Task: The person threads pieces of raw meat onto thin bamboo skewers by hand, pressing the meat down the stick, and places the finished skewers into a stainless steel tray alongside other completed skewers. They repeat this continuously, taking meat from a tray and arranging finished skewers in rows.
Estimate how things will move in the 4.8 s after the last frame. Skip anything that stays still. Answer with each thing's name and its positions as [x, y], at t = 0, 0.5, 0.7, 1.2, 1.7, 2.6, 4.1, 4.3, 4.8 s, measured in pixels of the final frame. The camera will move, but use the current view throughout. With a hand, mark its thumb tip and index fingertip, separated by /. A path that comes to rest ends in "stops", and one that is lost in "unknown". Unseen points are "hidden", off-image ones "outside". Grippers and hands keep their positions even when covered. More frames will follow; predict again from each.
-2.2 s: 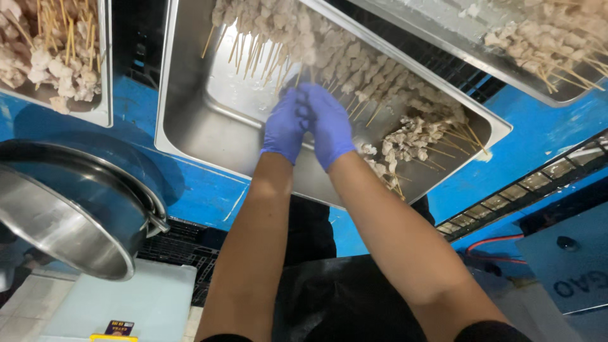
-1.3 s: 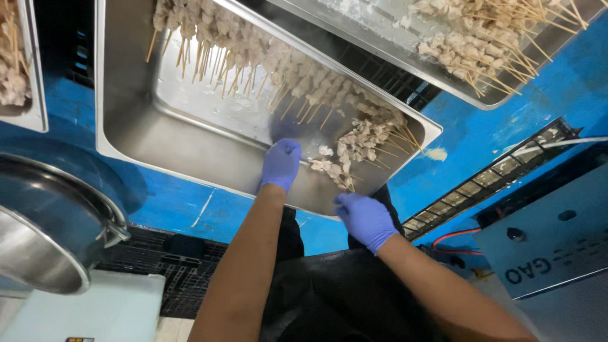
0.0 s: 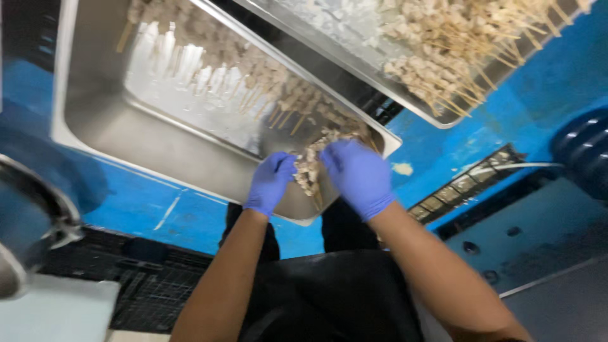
bunch of meat skewers: hidden hidden hidden hidden [467, 1] [425, 54] [288, 116] [280, 109] [278, 105]
left hand: [292, 159]/[293, 162] [313, 173]/[315, 175] [312, 173]/[315, 175] [312, 173]/[314, 177] [320, 177]/[321, 181] [353, 163]/[361, 166] [247, 135]/[250, 132] [269, 141]/[273, 142] [260, 122]/[266, 129]
right hand: [324, 156]/[333, 154] [435, 20]/[447, 9] [433, 17]/[447, 17] [457, 15]/[453, 14] [460, 31]/[468, 33] [431, 74]/[433, 92] [283, 148]/[276, 152] [273, 141]/[265, 141] [285, 136]/[275, 137]

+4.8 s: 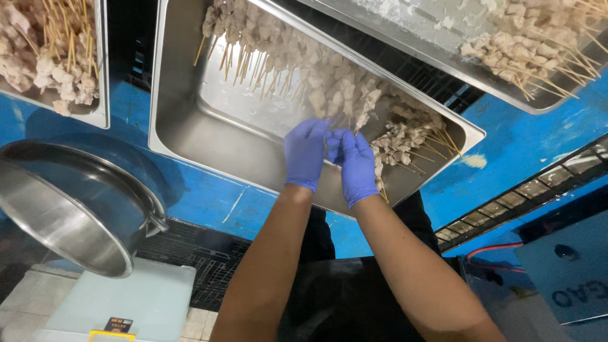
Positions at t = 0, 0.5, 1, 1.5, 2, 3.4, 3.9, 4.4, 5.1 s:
bunch of meat skewers: [340, 103] [281, 96] [296, 101] [317, 98] [316, 78] hidden hidden hidden hidden
bunch of meat skewers: hidden hidden hidden hidden hidden [509, 56] [533, 42] [529, 103] [315, 147]
left hand: [323, 121]/[328, 128] [285, 123]/[290, 123] [301, 126]/[304, 129] [314, 128]/[318, 128] [312, 101]/[309, 94] [381, 168]/[381, 162] [417, 182]/[418, 176] [472, 192]/[481, 178] [315, 178]/[320, 176]
right hand: [347, 133]/[336, 135] [307, 105]/[301, 104] [321, 106]/[318, 97] [320, 141]/[315, 132] [333, 137]/[328, 131] [512, 90]/[559, 67] [556, 85]/[557, 85] [549, 149]/[536, 158] [313, 181]/[314, 176]

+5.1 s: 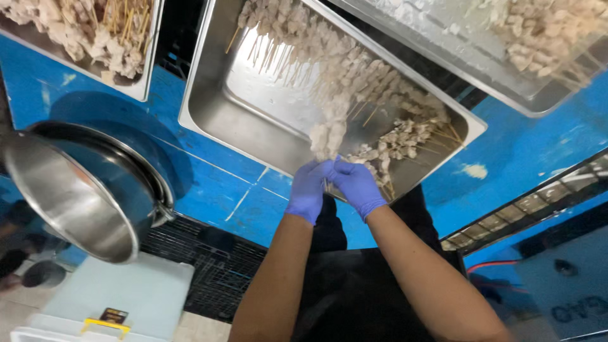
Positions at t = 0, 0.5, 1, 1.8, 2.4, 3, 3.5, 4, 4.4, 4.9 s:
bunch of meat skewers: [329, 136] [318, 125] [301, 130] [319, 145] [324, 143] [349, 101] [341, 101] [324, 116] [318, 116] [338, 120]
left hand: [326, 165]/[331, 164] [322, 153]/[325, 156] [313, 159]/[317, 156] [319, 171]/[323, 171] [323, 168]/[328, 164] [339, 118]/[340, 121] [329, 117]/[323, 119] [312, 138]/[315, 132] [310, 136]/[312, 129] [327, 141]/[332, 138]
right hand: [325, 167]/[325, 164] [332, 160]/[328, 161] [367, 128]/[358, 125] [335, 147]/[332, 153] [367, 118]/[362, 113] [347, 123]/[345, 111] [361, 99]/[356, 95] [339, 127]/[337, 125] [341, 113]/[339, 107] [338, 143]/[335, 139]

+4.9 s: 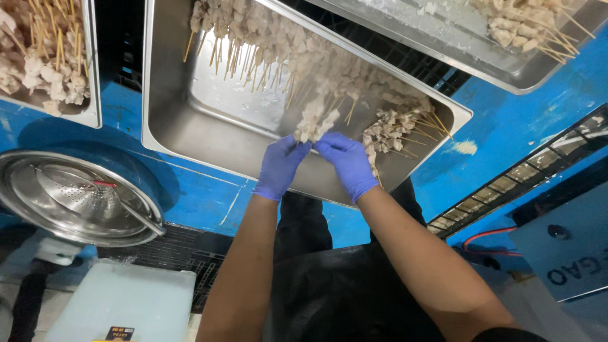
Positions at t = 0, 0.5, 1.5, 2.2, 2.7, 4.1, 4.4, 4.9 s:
bunch of meat skewers: [315, 121] [306, 108] [305, 112] [298, 104] [305, 99] hidden hidden hidden
left hand: [307, 145]/[311, 141] [303, 137]/[303, 139] [310, 148]/[314, 144] [312, 134]/[315, 134] [314, 136]/[317, 127] [273, 88]/[271, 96] [291, 93]/[283, 99] [380, 159]/[377, 165]
right hand: [319, 146]/[315, 141] [306, 131]/[304, 126] [315, 155]/[312, 145] [337, 131]/[336, 130] [329, 118]/[327, 114] [312, 136]/[311, 121] [498, 59]/[510, 45] outside

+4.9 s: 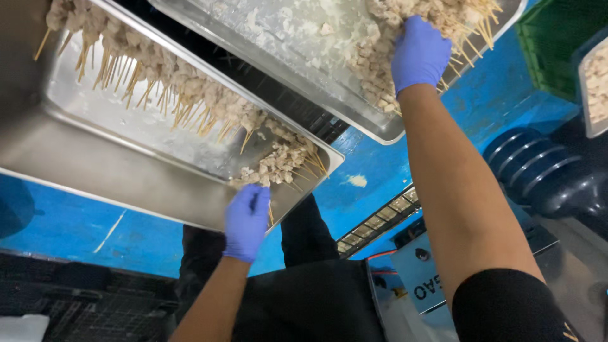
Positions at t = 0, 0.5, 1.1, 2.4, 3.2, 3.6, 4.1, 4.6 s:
bunch of meat skewers: [410, 14] [395, 15] [165, 108] hidden hidden hidden hidden hidden
bunch of meat skewers: hidden hidden hidden hidden [375, 93] [382, 122] [334, 135] [114, 167]
left hand: [267, 191]/[264, 197] [284, 191]/[283, 192] [186, 181]/[190, 169] [72, 112]/[65, 108] [349, 199]/[348, 202] [376, 172]/[379, 170] [339, 185]/[339, 187] [157, 200]/[165, 196]
right hand: [403, 34]/[407, 24] [398, 43]/[407, 43] [169, 155]/[173, 156] [278, 162]/[276, 160] [380, 114]/[390, 116] [387, 153]/[378, 159] [330, 187]/[338, 169] [160, 228]/[145, 196]

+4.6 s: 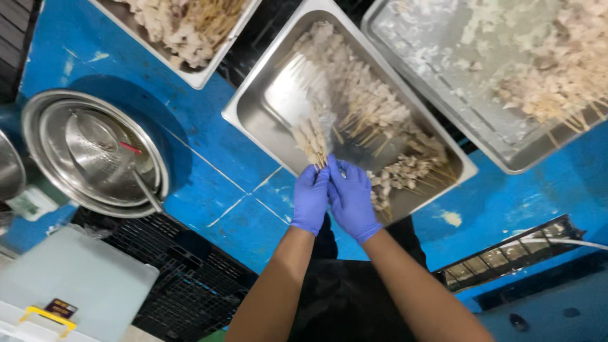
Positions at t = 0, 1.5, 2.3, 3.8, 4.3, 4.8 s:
bunch of meat skewers: [313, 139] [265, 127] [266, 130] [279, 95] [292, 98] [294, 82]
left hand: [326, 170]/[331, 169] [269, 157]/[276, 158] [273, 161]/[280, 159] [281, 126]/[287, 126] [283, 129]/[290, 128] [294, 111]/[298, 114]
right hand: [332, 186]/[332, 160] [302, 90]/[307, 96] [297, 96]/[304, 96] [317, 98]/[316, 104] [289, 129]/[285, 131] [326, 126]/[327, 128]

